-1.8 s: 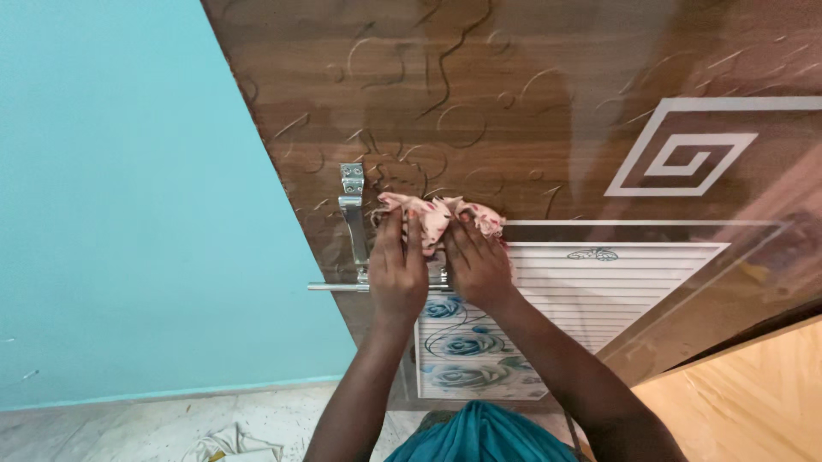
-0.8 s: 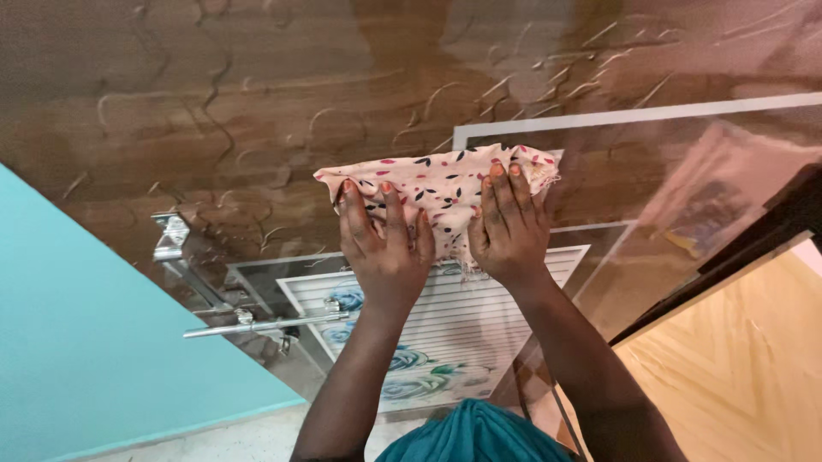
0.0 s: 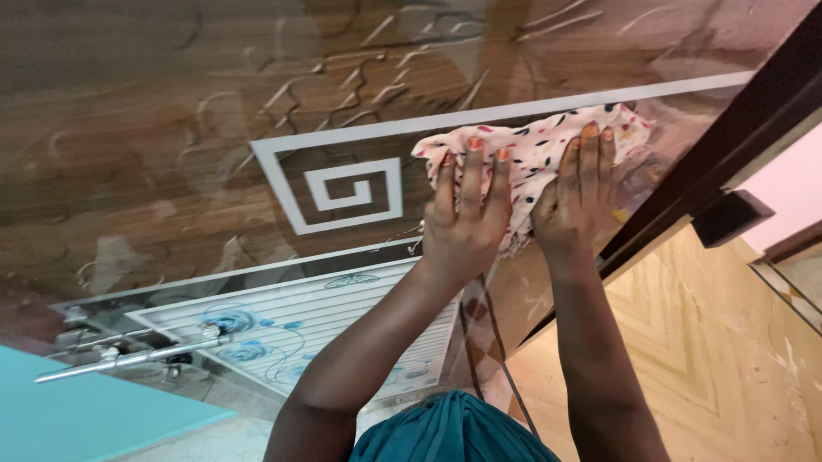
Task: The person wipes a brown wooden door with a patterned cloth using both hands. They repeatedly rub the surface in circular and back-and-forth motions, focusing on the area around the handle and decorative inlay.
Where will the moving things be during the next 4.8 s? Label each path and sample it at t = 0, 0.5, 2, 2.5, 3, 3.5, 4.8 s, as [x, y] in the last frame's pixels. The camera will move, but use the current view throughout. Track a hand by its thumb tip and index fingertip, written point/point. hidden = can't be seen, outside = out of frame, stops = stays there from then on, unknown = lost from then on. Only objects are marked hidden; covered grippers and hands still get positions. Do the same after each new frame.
pink patterned cloth: [530, 160] [605, 132] [562, 240] [550, 253] [550, 254] [569, 207] [422, 191]
left hand: [502, 185]/[500, 151] [566, 169]/[582, 130] [538, 273]/[549, 248] [519, 287]/[534, 264] [519, 286]/[530, 262] [530, 244]/[543, 216] [381, 221]/[382, 199]
right hand: [568, 175]/[573, 140] [632, 138]/[647, 102] [573, 246]/[588, 233] [560, 262]/[572, 250] [564, 261]/[584, 243] [594, 214]/[611, 196] [462, 192]/[465, 161]

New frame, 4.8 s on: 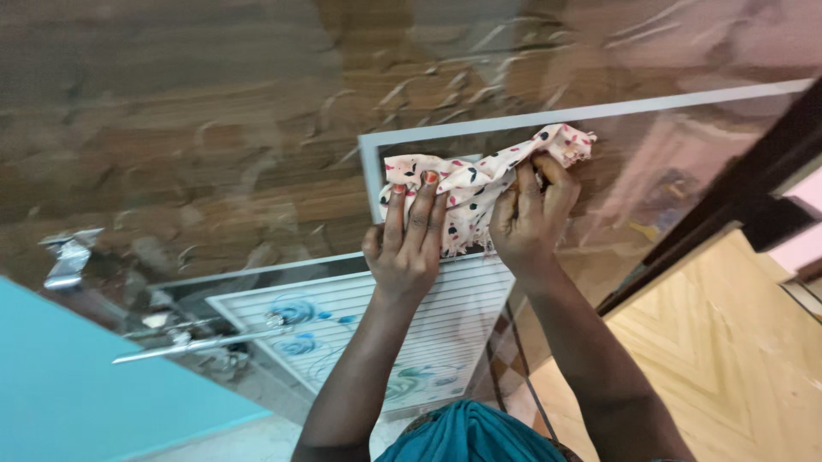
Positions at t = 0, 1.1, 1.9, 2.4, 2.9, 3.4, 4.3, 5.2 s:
pink patterned cloth: [478, 184] [213, 235] [432, 187] [635, 133] [682, 150] [612, 237] [610, 218] [553, 197]
left hand: [438, 211]/[439, 190] [182, 255]/[170, 237] [417, 206]/[412, 183] [602, 170]/[619, 139] [649, 191]/[672, 160] [601, 268]/[606, 245] [587, 234]/[600, 207] [517, 221]/[523, 200]
right hand: [514, 186]/[522, 156] [262, 256]/[247, 223] [482, 189]/[470, 161] [674, 135]/[688, 100] [702, 157]/[731, 130] [616, 241]/[636, 223] [633, 212]/[655, 195] [575, 200]/[579, 176]

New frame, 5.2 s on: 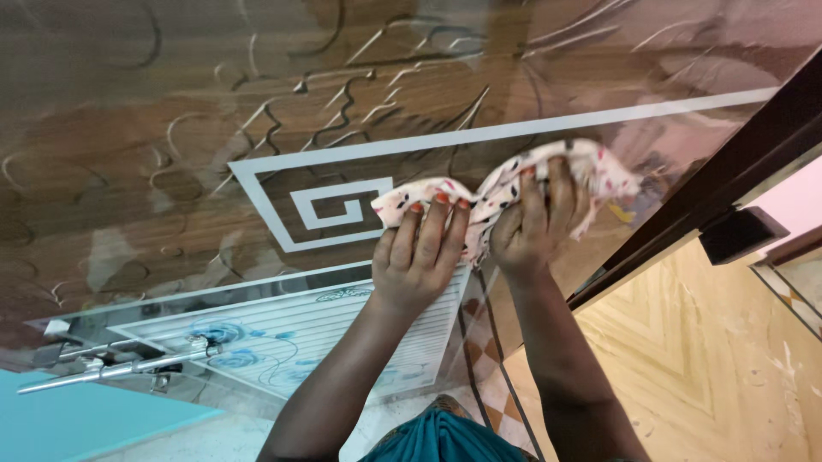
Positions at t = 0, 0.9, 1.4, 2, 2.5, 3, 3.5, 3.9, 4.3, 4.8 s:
pink patterned cloth: [498, 196] [417, 276] [361, 205] [347, 203] [341, 205] [341, 202] [342, 204] [363, 185] [365, 194] [385, 190]
left hand: [454, 223]/[461, 199] [380, 295]/[390, 277] [315, 215]/[308, 183] [447, 181]/[343, 132] [441, 190]/[343, 137] [440, 190]/[344, 140] [437, 191]/[347, 140] [397, 185]/[386, 134] [401, 197]/[352, 140] [410, 200]/[411, 156]
right hand: [527, 199]/[530, 173] [445, 281]/[440, 271] [416, 202]/[403, 189] [507, 312]/[507, 309] [437, 379]/[434, 361] [445, 394]/[435, 365] [428, 299]/[421, 266] [390, 221]/[438, 157] [391, 218]/[442, 154] [400, 230]/[439, 152]

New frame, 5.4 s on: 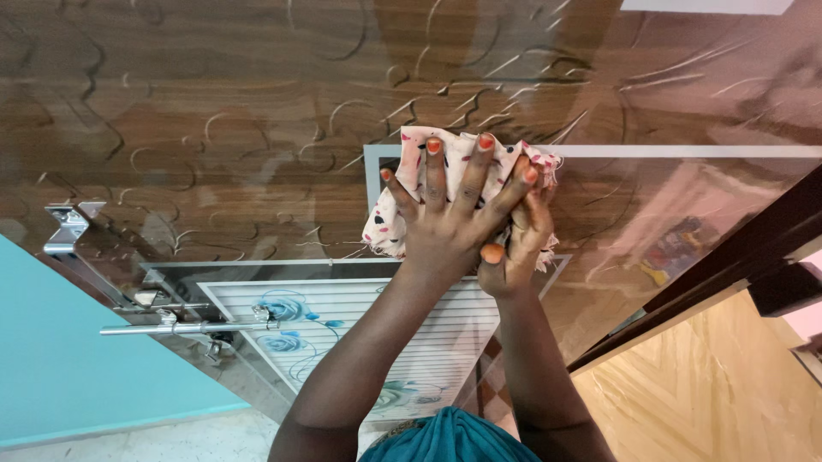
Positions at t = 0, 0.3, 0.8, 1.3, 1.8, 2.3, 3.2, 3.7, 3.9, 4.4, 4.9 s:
pink patterned cloth: [460, 190] [473, 190] [498, 201] [470, 196] [330, 197] [174, 215] [54, 195] [179, 275] [186, 276] [145, 310] [250, 316]
left hand: [514, 203]/[527, 168] [527, 211]/[517, 158] [545, 202]/[554, 160] [501, 189]/[508, 149] [353, 183]/[341, 139] [193, 205]/[148, 162] [72, 194]/[35, 154] [168, 291]/[177, 260] [172, 292]/[192, 263] [187, 300]/[145, 281] [283, 322]/[235, 304]
right hand: [496, 256]/[531, 182] [526, 241]/[568, 190] [574, 280]/[595, 231] [553, 278]/[559, 216] [463, 279]/[478, 221] [366, 263]/[388, 218] [376, 251]/[391, 225] [376, 247]/[393, 224] [377, 248]/[393, 225] [376, 249]/[390, 226] [376, 248]/[385, 225]

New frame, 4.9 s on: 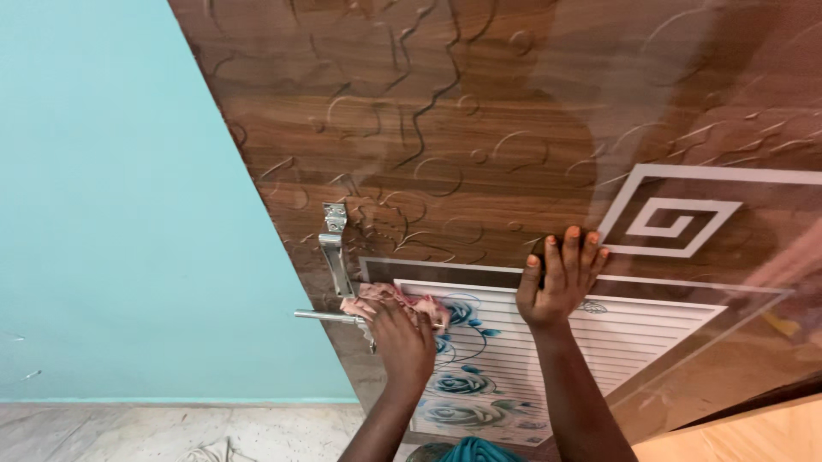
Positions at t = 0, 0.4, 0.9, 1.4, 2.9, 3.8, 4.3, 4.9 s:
pink patterned cloth: [396, 308] [407, 261] [401, 243] [428, 308] [571, 306] [658, 229] [634, 221] [606, 230]
left hand: [422, 317]/[385, 295] [444, 271]/[411, 232] [444, 250]/[406, 208] [472, 316]/[438, 283] [583, 323]/[586, 293] [687, 240]/[706, 201] [605, 251]/[612, 213] [509, 229]/[495, 199]
right hand: [535, 257]/[547, 237] [545, 274]/[551, 253] [544, 281]/[572, 257] [552, 277]/[576, 253] [622, 323]/[627, 303] [685, 299]/[719, 242] [617, 261]/[675, 192] [543, 234]/[580, 211]

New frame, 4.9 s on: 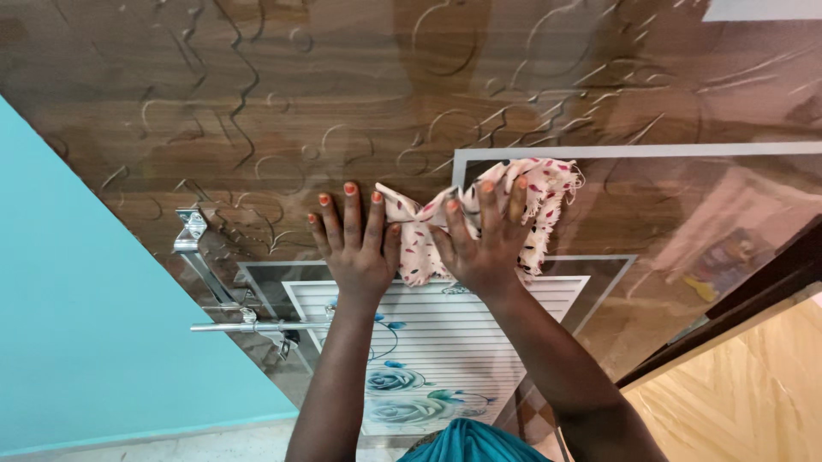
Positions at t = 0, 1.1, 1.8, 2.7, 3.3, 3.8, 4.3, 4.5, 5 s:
pink patterned cloth: [482, 216] [486, 211] [594, 212] [740, 190] [756, 230] [706, 238] [596, 220] [536, 230] [505, 258]
left hand: [396, 222]/[377, 193] [424, 237]/[418, 207] [525, 242]/[535, 217] [513, 237]/[512, 210] [508, 238]/[503, 208] [507, 240]/[500, 210] [475, 262]/[473, 234] [458, 283]/[442, 250] [458, 313]/[437, 261]
right hand: [428, 225]/[449, 198] [452, 213]/[464, 177] [564, 197]/[589, 167] [742, 173]/[778, 132] [793, 214]/outside [685, 227]/[766, 210] [562, 211]/[596, 179] [491, 227]/[518, 195] [473, 264]/[474, 237]

